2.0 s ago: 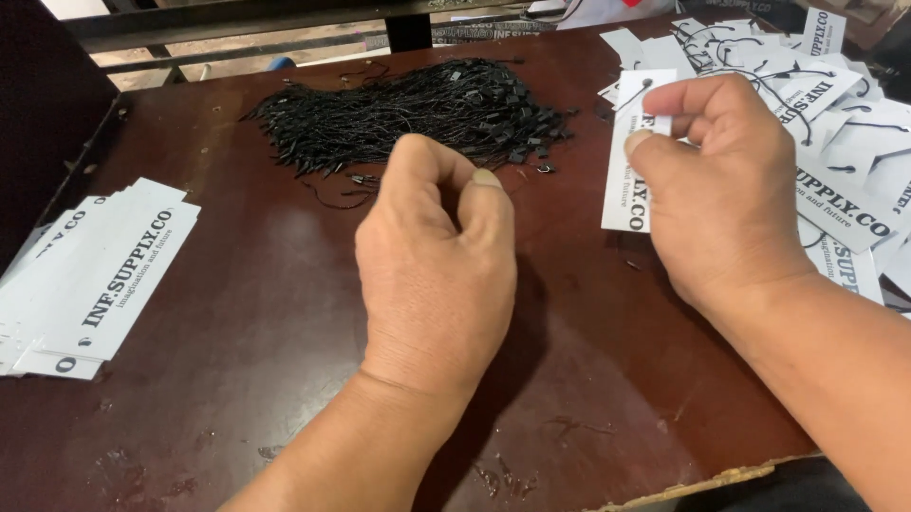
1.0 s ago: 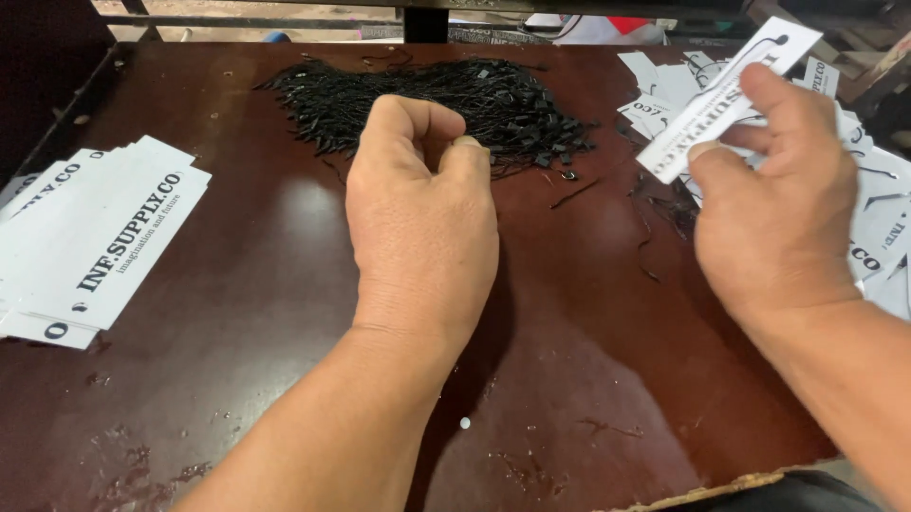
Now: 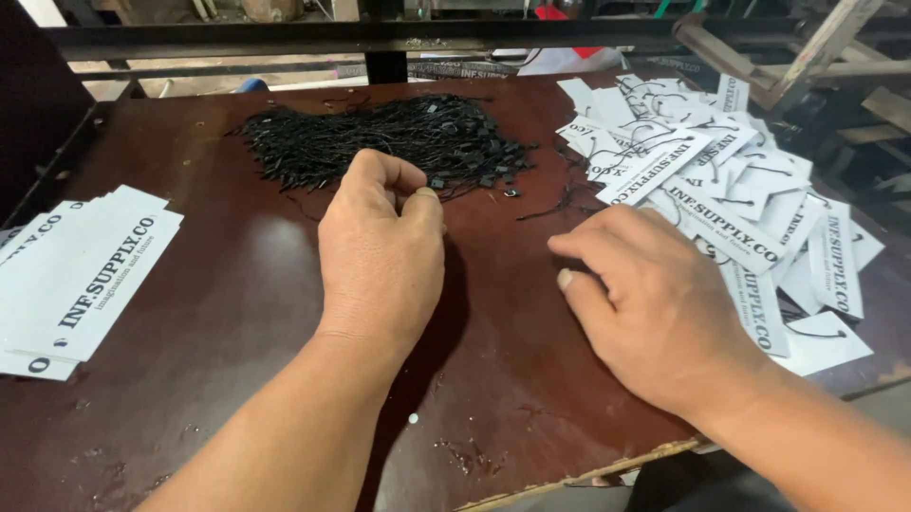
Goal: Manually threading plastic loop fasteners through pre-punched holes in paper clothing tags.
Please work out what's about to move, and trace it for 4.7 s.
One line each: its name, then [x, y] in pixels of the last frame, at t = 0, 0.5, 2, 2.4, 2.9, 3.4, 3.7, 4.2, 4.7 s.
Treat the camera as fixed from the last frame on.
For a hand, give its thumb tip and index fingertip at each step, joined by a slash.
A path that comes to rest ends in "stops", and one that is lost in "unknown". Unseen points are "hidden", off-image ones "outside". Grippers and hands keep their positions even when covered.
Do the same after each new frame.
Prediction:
black loop fastener: [545, 212] [545, 212] [545, 212] [545, 212] [545, 212] [541, 208] [538, 206] [534, 203] [518, 183]
left hand: [414, 204]/[426, 195] [415, 205]/[428, 199] [430, 208]/[436, 207] [434, 219]/[442, 218] [435, 217]/[445, 219] [436, 220]/[445, 223] [436, 222]/[446, 224] [453, 224]/[459, 226] [497, 203]/[504, 159]
right hand: [576, 270]/[557, 244] [578, 270]/[562, 256] [583, 274]/[564, 258] [546, 243]/[534, 231] [547, 231]/[539, 222] [530, 211]/[532, 196] [533, 199]/[528, 199] [568, 179]/[562, 195] [541, 190]/[523, 180]

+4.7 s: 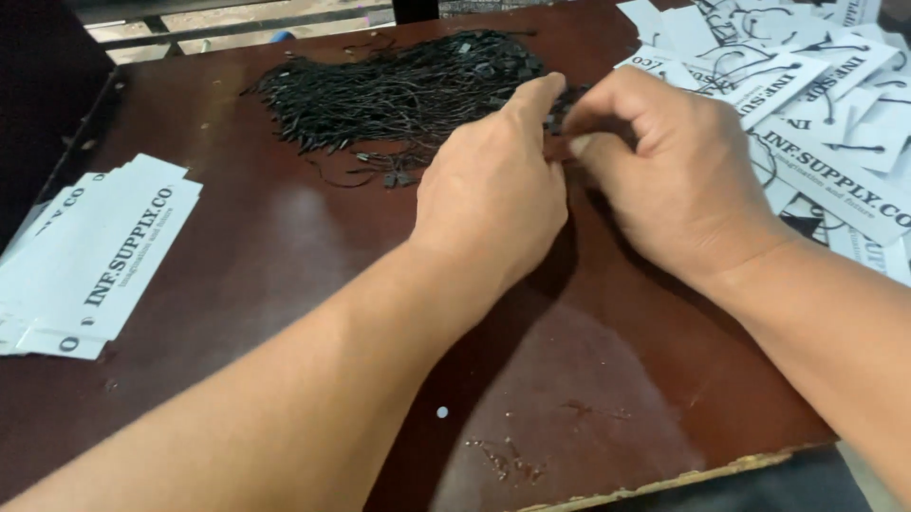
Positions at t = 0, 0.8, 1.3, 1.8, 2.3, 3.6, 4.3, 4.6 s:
black loop fastener: [565, 137] [577, 128] [544, 119] [578, 86] [653, 114] [568, 137] [559, 138] [559, 137]
left hand: [540, 162]/[549, 106] [523, 122]/[523, 71] [463, 55]/[472, 23] [444, 49]/[468, 22] [400, 44]/[397, 8] [584, 139]/[554, 190] [568, 141]/[544, 192] [573, 139]/[545, 181]
right hand: [594, 144]/[572, 132] [609, 148]/[588, 139] [605, 169]/[594, 171] [665, 129]/[648, 117] [671, 112]/[669, 96] [584, 162]/[577, 158] [571, 165]/[571, 164] [574, 159]/[573, 165]

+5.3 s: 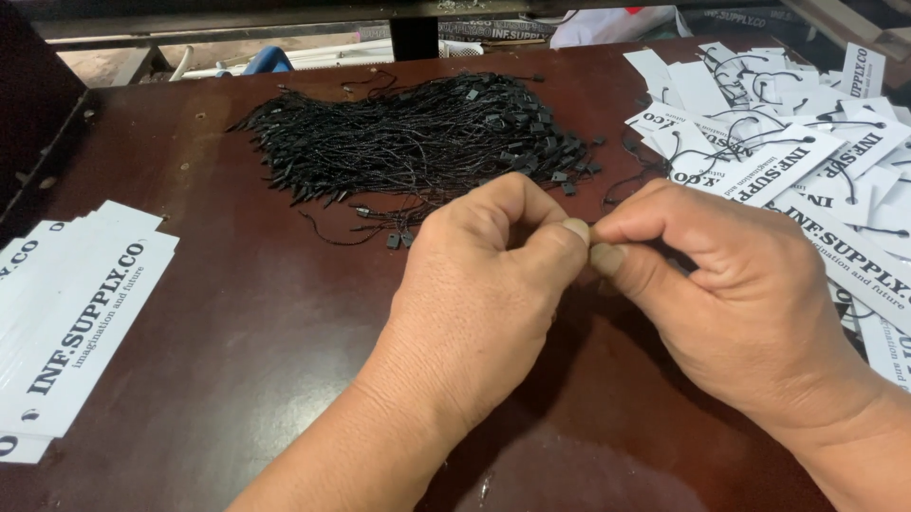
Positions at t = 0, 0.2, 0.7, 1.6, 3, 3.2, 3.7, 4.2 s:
black loop fastener: [591, 238] [587, 241] [607, 250] [596, 228] [612, 261] [617, 231] [592, 262] [565, 308]
left hand: [572, 232]/[560, 267] [550, 207]/[546, 244] [573, 213]/[562, 245] [558, 202]/[550, 207] [612, 271]/[619, 263] [571, 242]/[578, 259] [512, 271]/[536, 256] [544, 294]/[553, 253]
right hand: [590, 250]/[591, 251] [620, 230]/[613, 222] [577, 282]/[608, 308] [626, 226]/[608, 279] [628, 237]/[673, 299] [644, 223]/[649, 289] [625, 244]/[611, 244] [561, 308]/[577, 310]

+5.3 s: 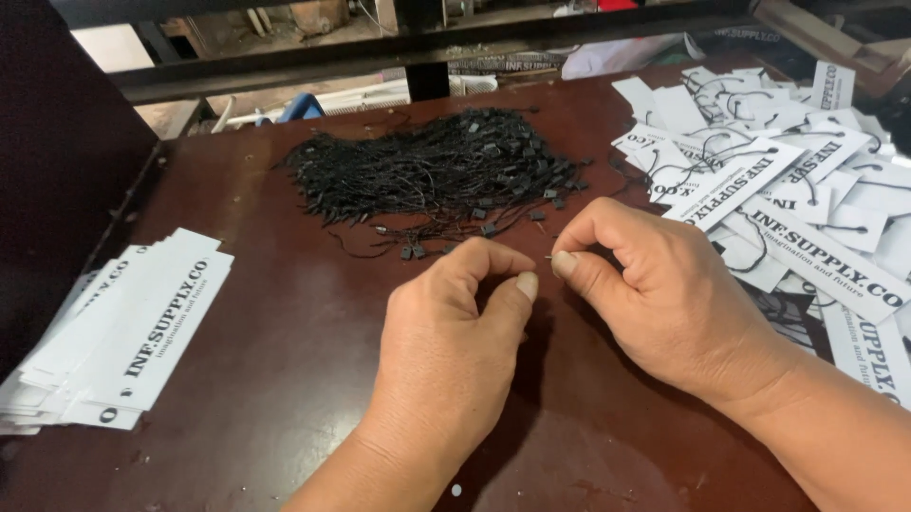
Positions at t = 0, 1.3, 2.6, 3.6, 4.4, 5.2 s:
black loop fastener: [551, 262] [564, 260] [560, 264] [605, 258] [570, 269] [581, 289]
white printed paper tag: [167, 321] [158, 318] [81, 284] [502, 289] [531, 277] [546, 334]
left hand: [524, 280]/[536, 289] [142, 315]/[117, 333] [92, 295]/[60, 243] [420, 287]/[462, 284] [500, 224]/[499, 217] [549, 269]/[577, 272]
right hand: [567, 257]/[571, 270] [580, 258]/[587, 271] [575, 259]/[582, 275] [625, 209]/[621, 221] [571, 259]/[581, 279] [574, 250]/[582, 261]

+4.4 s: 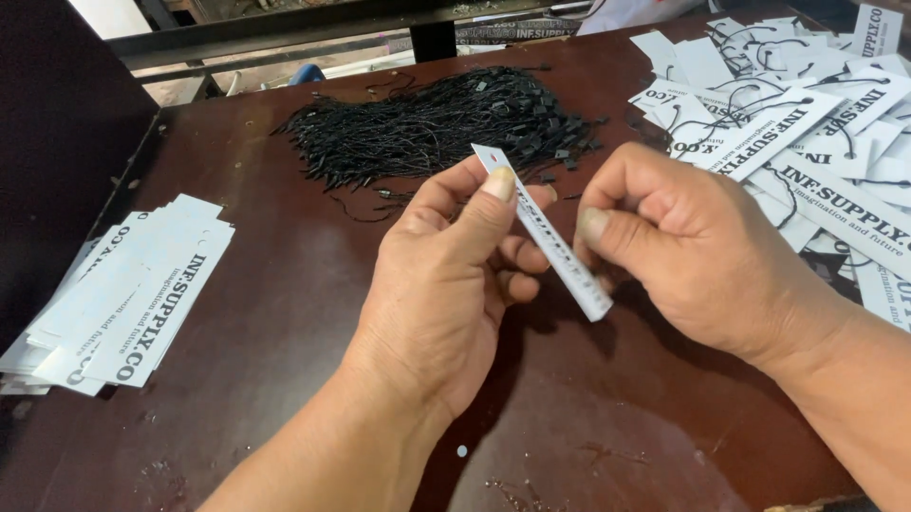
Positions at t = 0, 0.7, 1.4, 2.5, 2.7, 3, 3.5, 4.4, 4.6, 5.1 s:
black loop fastener: [584, 228] [595, 250] [594, 231] [571, 205] [570, 205] [563, 206] [558, 205] [560, 184] [554, 184] [579, 162]
white printed paper tag: [541, 232] [557, 293] [575, 282] [583, 294] [600, 296] [621, 292] [622, 286] [603, 232] [610, 224] [612, 212]
left hand: [508, 176]/[507, 171] [560, 223]/[591, 228] [569, 211]/[587, 230] [557, 209]/[563, 234] [558, 210]/[561, 238] [550, 207]/[553, 238] [545, 205]/[548, 235] [495, 199]/[483, 204] [505, 183]/[495, 201] [533, 235]/[509, 264]
right hand: [585, 217]/[595, 238] [587, 208]/[596, 219] [581, 204]/[597, 217] [581, 217]/[590, 220] [580, 217]/[585, 220] [591, 222]/[577, 224] [598, 214]/[567, 230] [595, 205]/[588, 162] [604, 201]/[615, 116] [609, 202]/[600, 182]

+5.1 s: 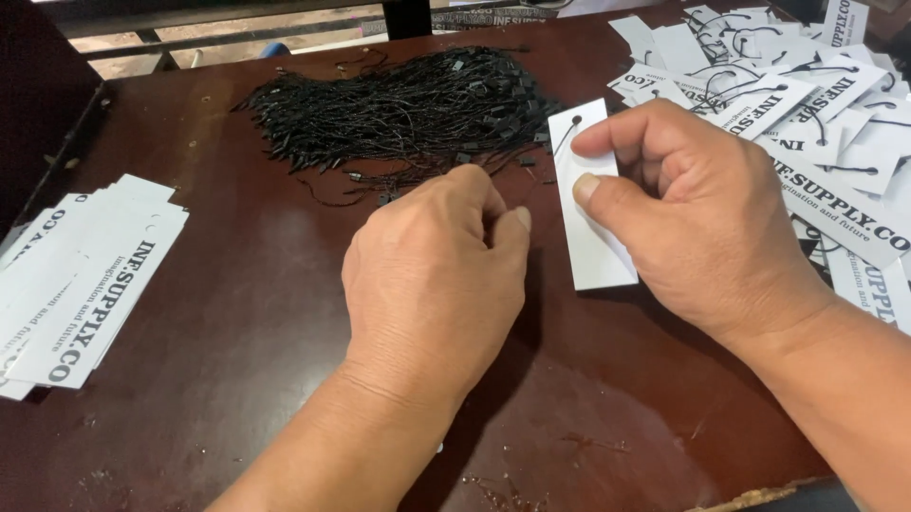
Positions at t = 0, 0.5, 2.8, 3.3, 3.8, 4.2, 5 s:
black loop fastener: [559, 142] [575, 122] [680, 89] stops
white printed paper tag: [592, 195] [602, 175] [665, 117] stops
white paper tag with black loop: hidden hidden [749, 272] [732, 221] [718, 181] [695, 184] [697, 166]
left hand: [512, 219]/[486, 249] [494, 224]/[477, 250] [692, 314]/[716, 286] [784, 206]/[798, 248] [672, 208]/[672, 144] [648, 175]/[646, 131] [619, 204]/[625, 187]
right hand: [590, 184]/[581, 163] [610, 175]/[594, 149] unknown

